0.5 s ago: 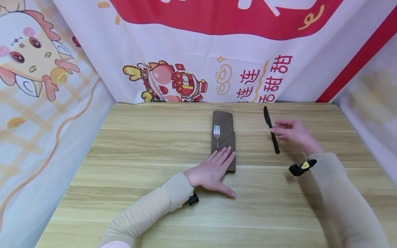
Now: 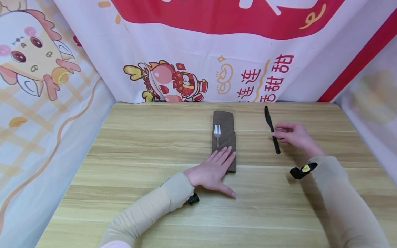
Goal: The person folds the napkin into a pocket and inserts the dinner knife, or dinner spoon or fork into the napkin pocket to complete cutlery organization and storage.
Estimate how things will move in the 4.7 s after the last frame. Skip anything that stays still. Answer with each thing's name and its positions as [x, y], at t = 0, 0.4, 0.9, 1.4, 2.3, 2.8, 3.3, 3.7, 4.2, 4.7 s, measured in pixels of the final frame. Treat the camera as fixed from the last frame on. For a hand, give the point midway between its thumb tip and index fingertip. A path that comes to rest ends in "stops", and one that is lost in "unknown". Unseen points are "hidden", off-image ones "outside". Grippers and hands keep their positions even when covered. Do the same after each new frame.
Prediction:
black dinner knife: [272, 130] [272, 130] [268, 130] [267, 132] [267, 123] [264, 121] [258, 119] [253, 121] [252, 121] [247, 123]
right hand: [270, 129] [268, 130] [265, 132] [264, 135] [265, 126] [261, 127] [255, 127] [248, 129] [246, 131] [240, 133]

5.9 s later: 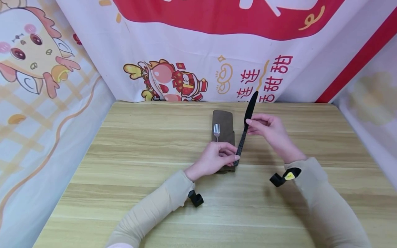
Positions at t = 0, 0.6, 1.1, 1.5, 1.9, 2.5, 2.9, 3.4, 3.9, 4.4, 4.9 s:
black dinner knife: [246, 129] [255, 124] [259, 122] [258, 120] [252, 106] [237, 101] [233, 109] [231, 113] [228, 121] [225, 132] [225, 134]
left hand: [236, 155] [236, 150] [232, 170] unknown
right hand: [244, 120] [253, 115] [258, 114] [256, 112] [250, 99] [235, 95] [231, 101] [228, 105] [225, 115] [222, 124] [222, 127]

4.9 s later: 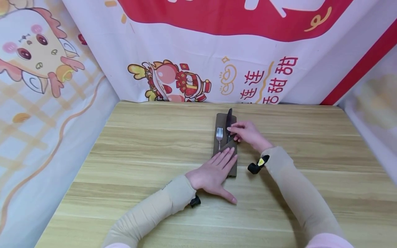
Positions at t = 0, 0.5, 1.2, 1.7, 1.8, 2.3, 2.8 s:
right hand: [225, 128] [225, 131] [225, 132] [226, 131] [226, 131] [226, 134] [226, 137]

